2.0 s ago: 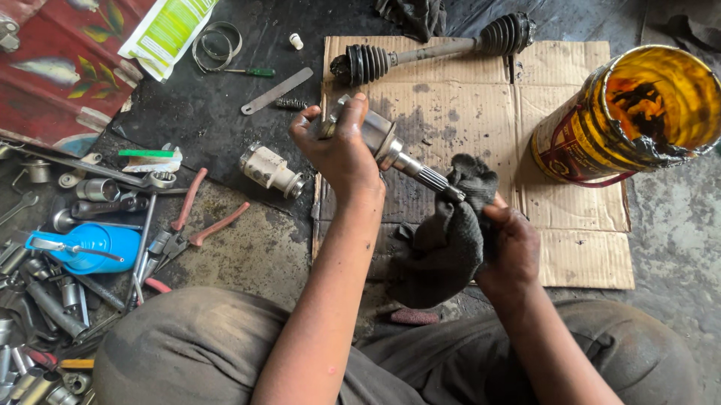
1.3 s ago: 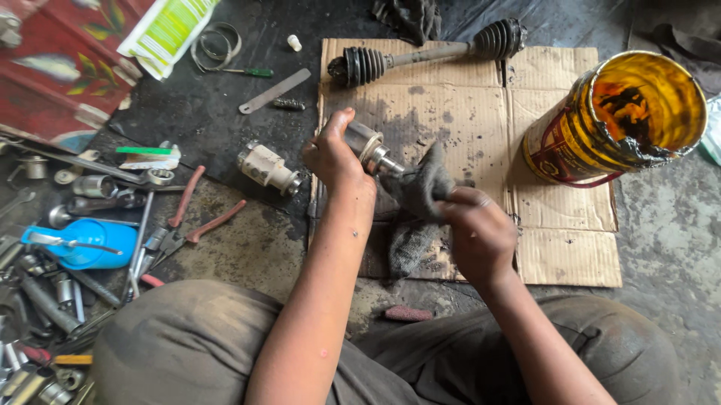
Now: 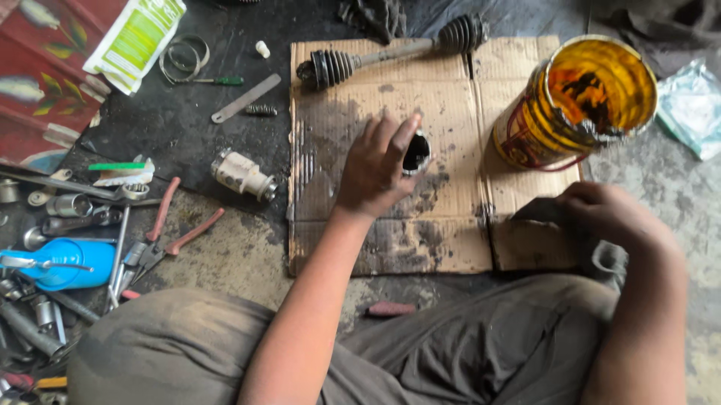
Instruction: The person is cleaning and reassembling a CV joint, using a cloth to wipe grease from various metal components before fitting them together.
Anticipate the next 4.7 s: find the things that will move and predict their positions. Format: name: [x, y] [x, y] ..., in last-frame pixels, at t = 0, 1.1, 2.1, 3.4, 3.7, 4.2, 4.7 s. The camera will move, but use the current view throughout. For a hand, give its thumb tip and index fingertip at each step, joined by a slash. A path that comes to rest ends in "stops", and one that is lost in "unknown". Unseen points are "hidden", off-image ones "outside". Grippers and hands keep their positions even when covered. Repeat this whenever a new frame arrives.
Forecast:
metal CV joint housing with splined shaft: [412, 154] [422, 169] [429, 169] [390, 173] [390, 160] [393, 168] [393, 167]
grey cloth rag: [575, 225] [429, 386] stops
left hand: [441, 158]/[417, 119] [436, 188]/[428, 138] [442, 196]/[440, 126] [410, 200]/[432, 140] [413, 189]/[435, 124] [414, 178]/[436, 119] [395, 193]/[407, 137]
right hand: [564, 207]/[562, 208] [479, 204]/[443, 163] outside [434, 186]/[412, 181] [423, 191]/[407, 181] [416, 192]/[404, 184] [419, 194]/[401, 190]

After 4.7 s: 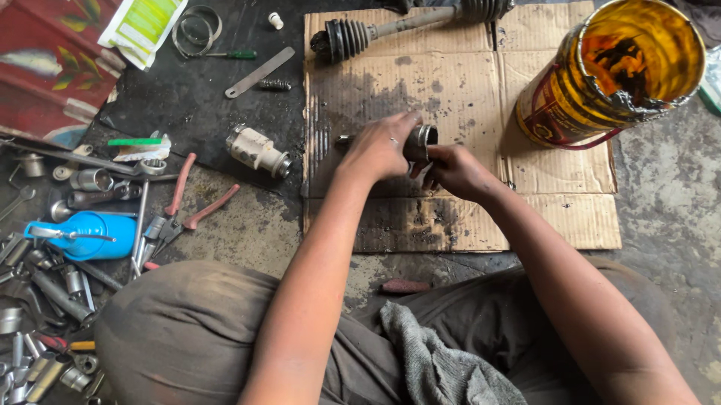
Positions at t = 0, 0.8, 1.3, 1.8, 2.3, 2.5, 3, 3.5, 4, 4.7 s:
metal CV joint housing with splined shaft: [403, 143] [407, 127] [405, 139] [404, 138] [401, 144] [403, 144] [402, 144] [400, 140] [401, 140] [399, 145]
left hand: [406, 169]/[418, 111] [416, 124]/[439, 98] [412, 170]/[404, 101] [397, 160]/[418, 107] [396, 168]/[411, 110] [392, 166]/[409, 122] [392, 166]/[404, 127] [396, 168]/[399, 113] [388, 156]/[403, 110] [385, 163]/[401, 107]
right hand: [430, 170]/[411, 166] [425, 157]/[420, 154] [428, 162]/[418, 158] [433, 161]/[424, 152] [430, 167]/[420, 166] [429, 167]/[419, 162] [426, 168]/[413, 158] [428, 169]/[418, 158] [430, 160]/[417, 152] [426, 164]/[416, 158]

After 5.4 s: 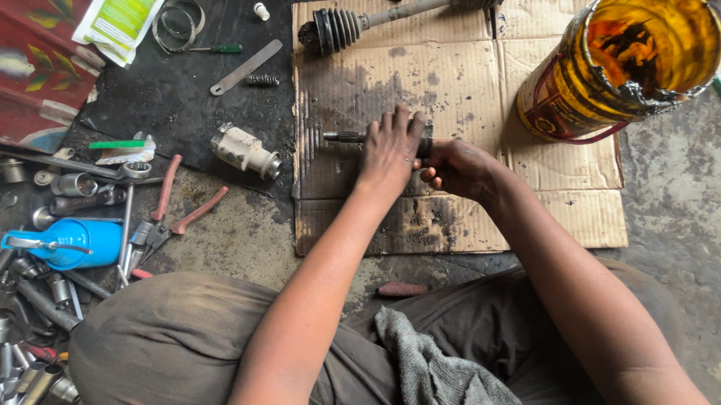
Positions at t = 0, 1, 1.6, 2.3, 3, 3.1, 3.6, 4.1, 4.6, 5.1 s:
metal CV joint housing with splined shaft: [394, 138] [392, 129] [392, 129] [393, 126] [392, 127] [392, 123] [393, 126] stops
left hand: [399, 153]/[421, 105] [392, 139]/[409, 111] [388, 145]/[407, 114] [387, 146]/[405, 112] [391, 143]/[405, 110] [391, 143]/[404, 110] [391, 145]/[406, 111] [393, 148]/[406, 111] stops
right hand: [430, 160]/[415, 153] [435, 160]/[425, 144] [506, 127]/[501, 94] [697, 92]/[689, 31] [717, 92]/[701, 44] [720, 97]/[706, 53] outside outside outside/[718, 53] outside/[703, 39]

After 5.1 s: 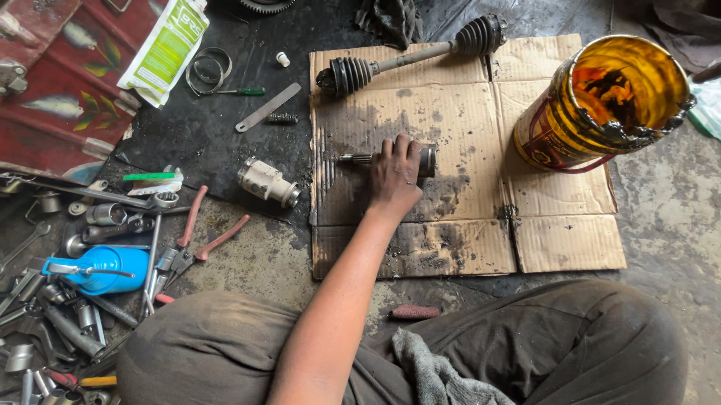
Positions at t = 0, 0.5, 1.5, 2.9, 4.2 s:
metal CV joint housing with splined shaft: [402, 160] [401, 161] [396, 170] [416, 172] [411, 177]
left hand: [402, 178]/[413, 147] [402, 179]/[412, 147] [400, 186]/[414, 140] [419, 188]/[436, 156] [414, 198]/[426, 155]
right hand: [716, 45]/[677, 79] [708, 51]/[679, 75] outside [455, 198]/[431, 177] [445, 208]/[426, 195]

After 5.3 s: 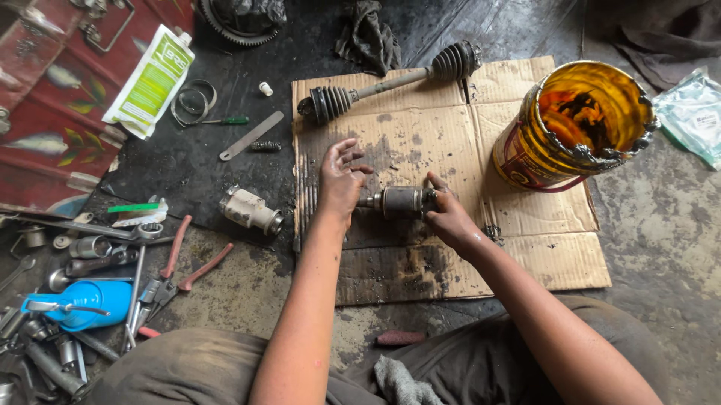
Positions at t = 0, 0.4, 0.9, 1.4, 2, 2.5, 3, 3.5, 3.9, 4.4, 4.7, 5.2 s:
metal CV joint housing with splined shaft: [397, 201] [395, 200] [393, 200] [392, 196] [395, 188] [405, 198] [402, 184] [395, 182] [398, 189] [404, 201] [404, 196] [401, 189]
left hand: [366, 176]/[356, 139] [336, 161]/[310, 137] [403, 224]/[406, 177] [389, 216]/[399, 158] [412, 222]/[411, 165] [403, 216]/[424, 172] [425, 202]/[429, 166] [410, 184]/[426, 164] [403, 209]/[417, 154] [397, 223]/[409, 183] [401, 222]/[409, 182] [390, 209]/[402, 169]
right hand: [433, 220]/[420, 200] [431, 217]/[418, 197] [446, 203]/[432, 196] [465, 205]/[440, 187] [457, 203]/[426, 192] [441, 208]/[426, 212] [437, 222]/[413, 194] [425, 231]/[406, 189] [423, 214]/[415, 205] [435, 212]/[409, 183] [437, 218]/[403, 203] [423, 218]/[411, 204]

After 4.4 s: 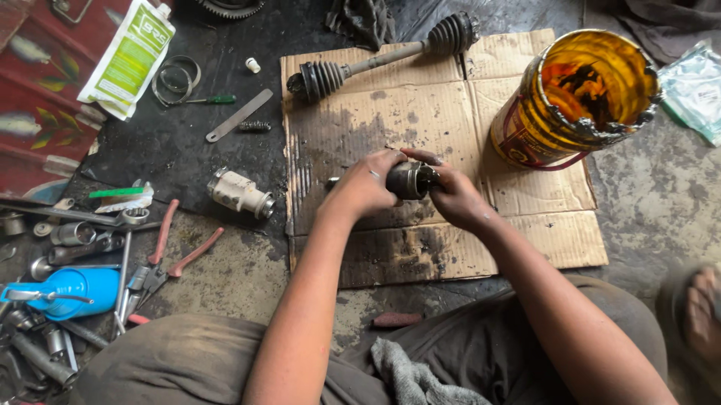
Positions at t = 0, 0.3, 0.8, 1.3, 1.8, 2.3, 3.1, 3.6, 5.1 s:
metal CV joint housing with splined shaft: [399, 180] [399, 175] [396, 168] [396, 165] [391, 176] [390, 172] [389, 173] [394, 176] [404, 168]
left hand: [392, 203]/[404, 161] [396, 201]/[404, 160] [385, 188]/[397, 147] [383, 180]/[397, 139] [387, 193]/[399, 155] [385, 187]/[402, 148] [383, 192]/[401, 153] [386, 195]/[407, 151] [407, 171]/[410, 141]
right hand: [431, 191]/[404, 161] [433, 196]/[398, 181] [419, 197]/[407, 184] [424, 195]/[415, 188] [424, 204]/[405, 181] [420, 211]/[404, 186] [417, 212]/[398, 190] [418, 209]/[394, 184] [462, 181]/[446, 144]

